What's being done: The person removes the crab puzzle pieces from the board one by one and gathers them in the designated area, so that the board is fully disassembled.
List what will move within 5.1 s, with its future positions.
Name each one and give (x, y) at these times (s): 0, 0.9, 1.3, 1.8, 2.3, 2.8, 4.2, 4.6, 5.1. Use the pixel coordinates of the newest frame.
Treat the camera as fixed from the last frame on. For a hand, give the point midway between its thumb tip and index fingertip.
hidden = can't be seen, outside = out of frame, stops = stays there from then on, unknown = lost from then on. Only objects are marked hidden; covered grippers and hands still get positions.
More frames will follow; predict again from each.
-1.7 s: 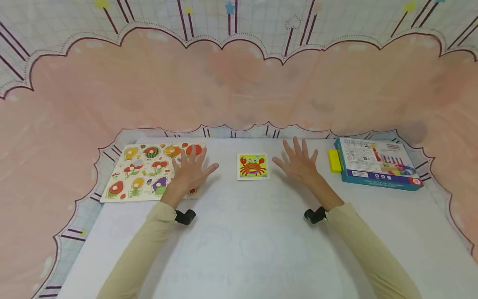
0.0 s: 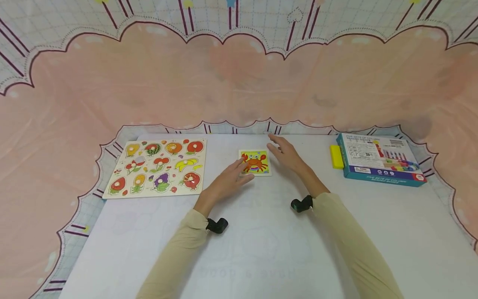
right hand: (263, 140) (246, 144) (244, 147) (241, 151) stops

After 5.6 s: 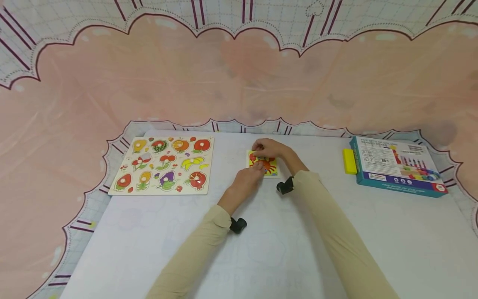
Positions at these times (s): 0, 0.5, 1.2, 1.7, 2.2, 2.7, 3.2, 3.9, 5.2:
jigsaw piece with red crab claw: (253, 157) (253, 157) (264, 146) (278, 148) (282, 151) (284, 152) (284, 154) (284, 157) hidden
right hand: (248, 154) (247, 152) (258, 142) (273, 144) (276, 146) (278, 148) (278, 151) (277, 148) (256, 153)

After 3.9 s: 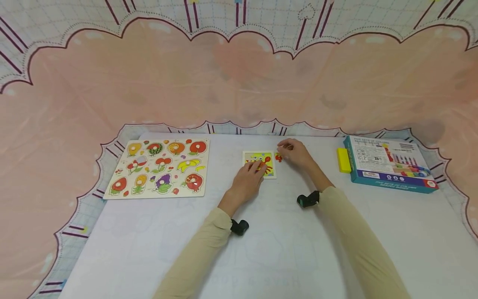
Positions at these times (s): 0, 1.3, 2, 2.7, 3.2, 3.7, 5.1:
right hand: (272, 149) (252, 154) stops

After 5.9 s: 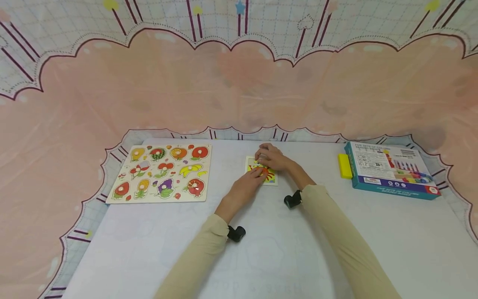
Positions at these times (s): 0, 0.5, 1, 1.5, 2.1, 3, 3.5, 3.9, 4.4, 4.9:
yellow jigsaw piece with crab eyes: hidden hidden hidden (261, 158) (261, 159) (288, 153) (291, 159) (291, 160) (291, 160) hidden
right hand: (253, 161) (252, 161) (252, 161) (252, 160) (253, 161) (281, 152) (285, 158) (285, 160) (285, 160) (270, 158)

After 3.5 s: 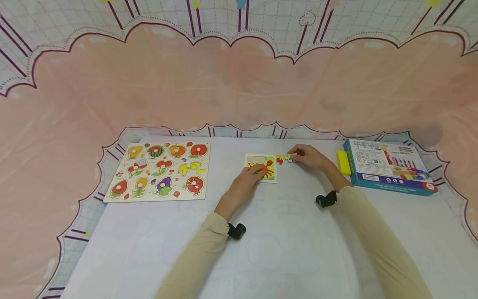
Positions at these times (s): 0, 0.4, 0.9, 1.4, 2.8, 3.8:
right hand: (284, 156) (284, 157) (284, 157) (269, 156) (261, 162) (261, 162)

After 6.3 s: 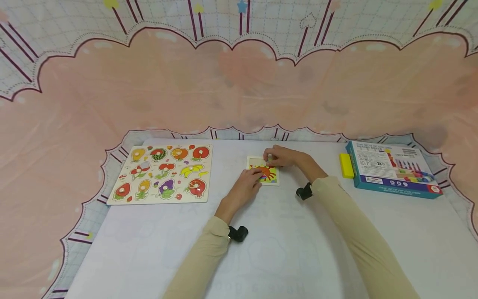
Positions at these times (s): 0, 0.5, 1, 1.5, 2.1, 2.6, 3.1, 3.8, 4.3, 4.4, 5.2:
jigsaw piece with red crab claw: (271, 160) (270, 159) (271, 159) (272, 159) (274, 154) (303, 154) (308, 160) stops
right hand: (261, 164) (260, 164) (261, 162) (262, 162) (265, 156) (292, 154) (299, 158) stops

